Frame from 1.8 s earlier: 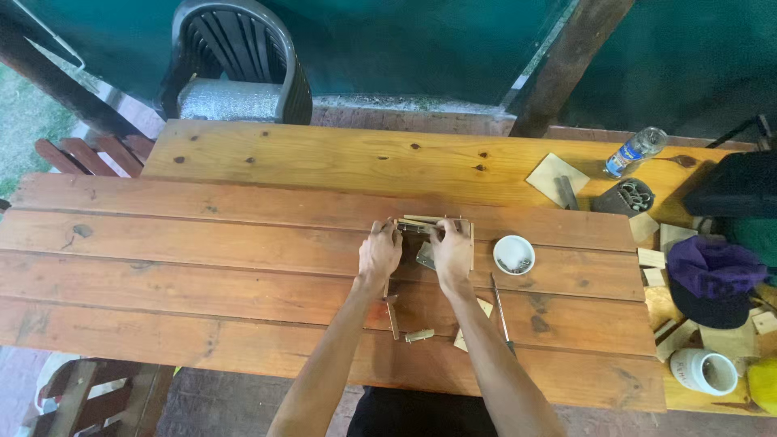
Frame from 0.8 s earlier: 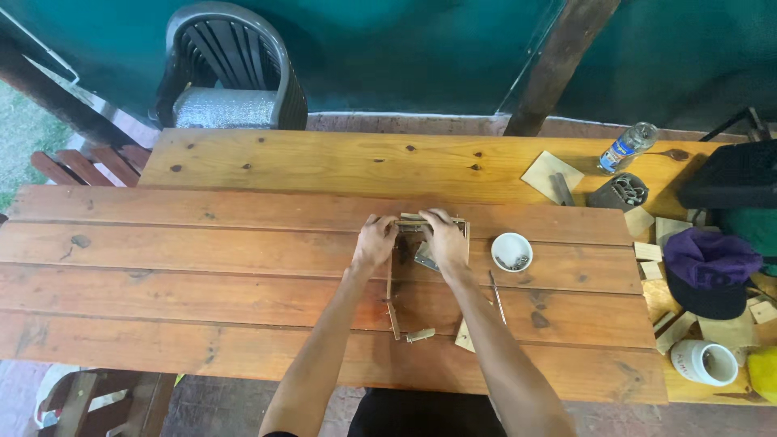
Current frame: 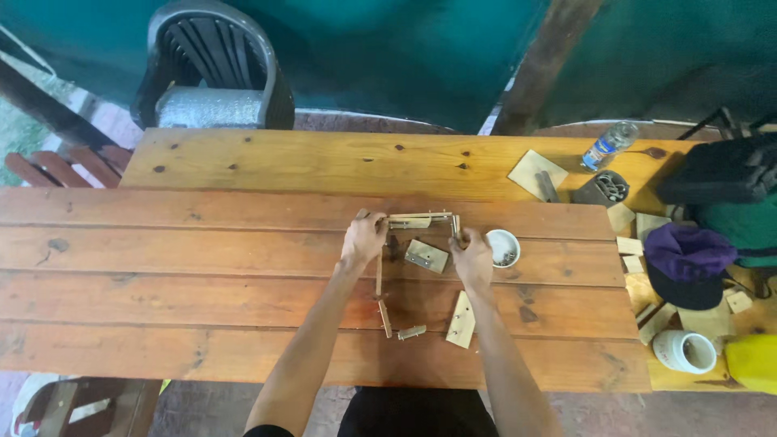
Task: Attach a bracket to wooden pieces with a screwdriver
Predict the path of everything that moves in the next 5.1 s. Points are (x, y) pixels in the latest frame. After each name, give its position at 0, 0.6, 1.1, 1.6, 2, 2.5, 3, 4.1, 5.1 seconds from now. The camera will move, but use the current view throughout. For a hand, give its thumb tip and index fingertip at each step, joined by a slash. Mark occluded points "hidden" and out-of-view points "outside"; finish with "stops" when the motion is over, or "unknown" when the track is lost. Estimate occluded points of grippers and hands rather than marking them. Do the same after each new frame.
short wooden side piece: (385, 318) (385, 318) (385, 318) (385, 318) (385, 318) (385, 318) (373, 317) (372, 311) (375, 305)
small wooden piece with bolts: (412, 331) (412, 331) (412, 331) (412, 331) (412, 331) (412, 331) (394, 336) (391, 331) (399, 331)
left hand: (386, 222)/(385, 219) (384, 221)/(384, 216) (384, 220)/(385, 215) (384, 217)/(380, 207) (368, 271)/(359, 274) (401, 347)/(375, 308) (380, 340)/(369, 306) (379, 332)/(368, 300) (357, 335)/(348, 322)
right hand: (452, 239)/(462, 231) (453, 244)/(463, 232) (449, 237)/(462, 231) (445, 237)/(465, 230) (447, 271)/(453, 263) (416, 334)/(410, 309) (398, 340)/(394, 331) (397, 337)/(390, 325) (420, 271)/(418, 264)

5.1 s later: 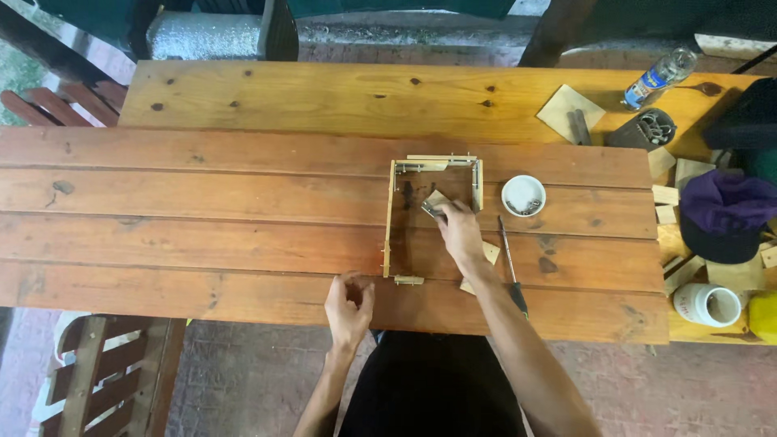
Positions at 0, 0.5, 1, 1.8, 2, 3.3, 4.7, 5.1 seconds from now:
wooden block with metal bracket: (437, 205) (446, 240) (440, 263) (439, 258) (432, 256) (463, 238) (432, 216) (431, 220)
flat wooden block with two holes: (483, 262) (483, 262) (485, 267) (467, 246) (465, 246) (444, 250) stops
screwdriver with black and green handle: (512, 274) (512, 274) (512, 274) (512, 274) (512, 274) (512, 274) (503, 269) (477, 274)
left hand: (369, 285)/(361, 272) (444, 232)/(417, 205) (441, 238)/(445, 235) (437, 238)/(431, 228) (428, 236)/(420, 226) (471, 225)/(460, 233) (440, 190)/(431, 214) (437, 211)/(426, 215)
right hand: (436, 220)/(434, 213) (430, 246)/(435, 234) (473, 280)/(478, 264) (461, 244)/(453, 237) (455, 243)/(449, 238) (433, 254)/(438, 263) (498, 278)/(503, 262) (486, 279)/(483, 274)

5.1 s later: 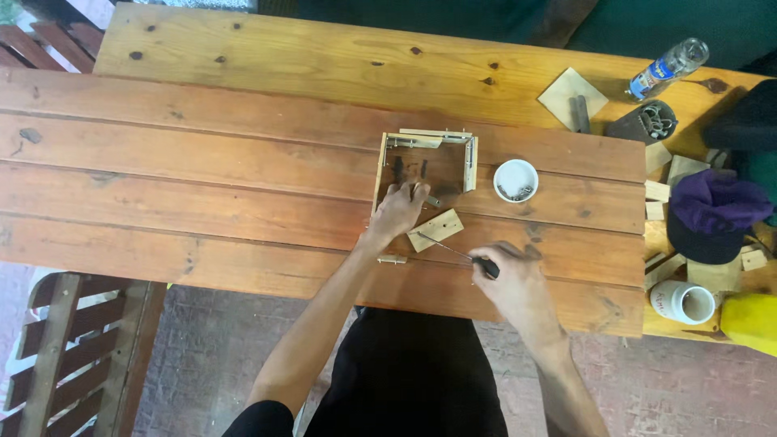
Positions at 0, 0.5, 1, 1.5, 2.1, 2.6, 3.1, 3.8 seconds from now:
screwdriver with black and green handle: (464, 255) (458, 246) hidden hidden (492, 247) (487, 239) (493, 256) (493, 256)
left hand: (428, 188)/(417, 192) (435, 185)/(416, 188) (424, 219)/(439, 206) (418, 229)/(432, 212) (438, 186)/(418, 188) (442, 186)/(427, 191) (433, 184)/(417, 191) (425, 189)/(424, 183)
right hand: (472, 261)/(469, 256) (465, 253)/(463, 250) (436, 216)/(436, 217) (419, 231)/(422, 233) (509, 258)/(513, 253) (458, 252)/(475, 252) (411, 238)/(416, 235) (430, 226)/(426, 219)

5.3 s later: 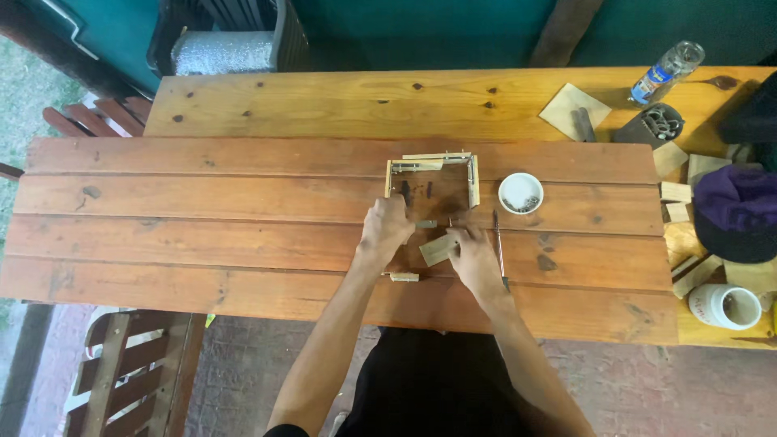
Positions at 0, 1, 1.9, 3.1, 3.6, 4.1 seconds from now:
left hand: (405, 219)/(402, 222) (412, 220)/(408, 221) (418, 224)/(416, 221) (418, 234)/(423, 233) stops
right hand: (456, 246)/(448, 229) (471, 227)/(468, 228) (438, 247)/(440, 233) (441, 247)/(440, 240) (442, 248)/(440, 241) (481, 234)/(479, 226)

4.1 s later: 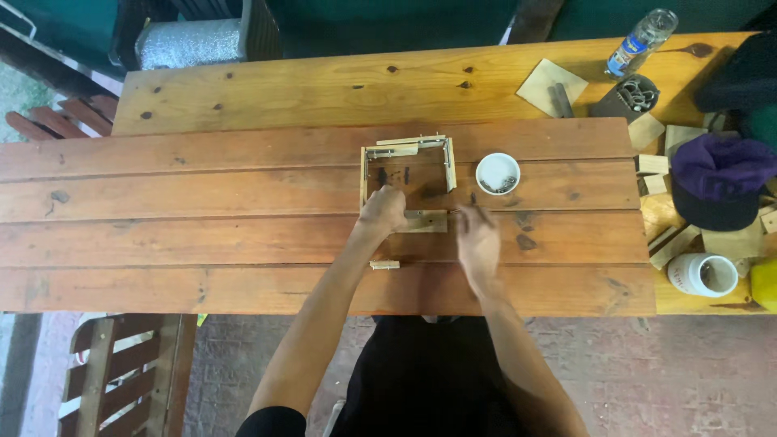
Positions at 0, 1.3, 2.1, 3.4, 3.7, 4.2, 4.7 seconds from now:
left hand: (399, 219)/(399, 217) (396, 216)/(400, 211) (394, 214)/(395, 204) (396, 217)/(396, 212) (395, 217)/(393, 216) (402, 213)/(393, 186) (399, 206)/(390, 199)
right hand: (459, 215)/(456, 207) (409, 213)/(418, 206) (406, 218)/(408, 216) (408, 220)/(411, 220) (403, 223)/(411, 217) (404, 221)/(412, 219) (406, 218)/(414, 219)

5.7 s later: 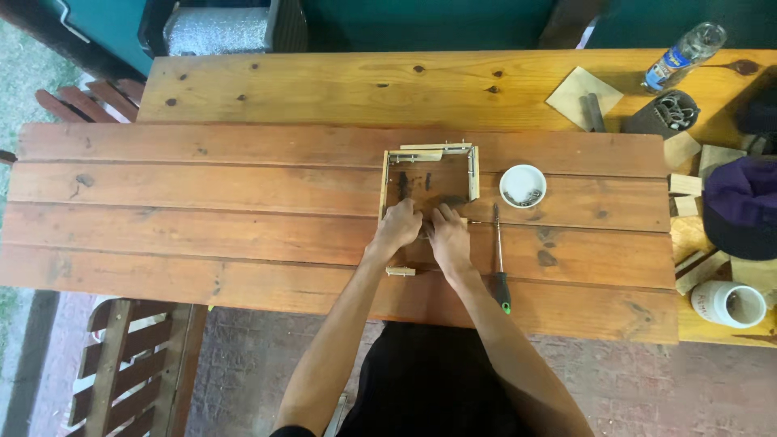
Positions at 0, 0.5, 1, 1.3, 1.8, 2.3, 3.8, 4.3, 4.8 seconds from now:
screwdriver with black and green handle: (500, 263) (500, 263) (500, 263) (500, 263) (500, 263) (500, 263) (500, 263) (492, 260) (473, 239)
left hand: (420, 215)/(415, 208) (418, 216)/(419, 213) (418, 217)/(422, 210) (418, 215)/(426, 206) (415, 213)/(422, 204) (415, 212)/(422, 203) (414, 213)/(421, 204) (420, 207)/(423, 200) (429, 209)/(433, 200)
right hand: (425, 226)/(434, 226) (480, 289)/(506, 276) (473, 228)/(474, 225) (473, 224)/(478, 221) (435, 216)/(440, 211) (436, 219)/(440, 217) (477, 265)/(506, 254) (494, 277)/(489, 258) (487, 252)/(484, 244)

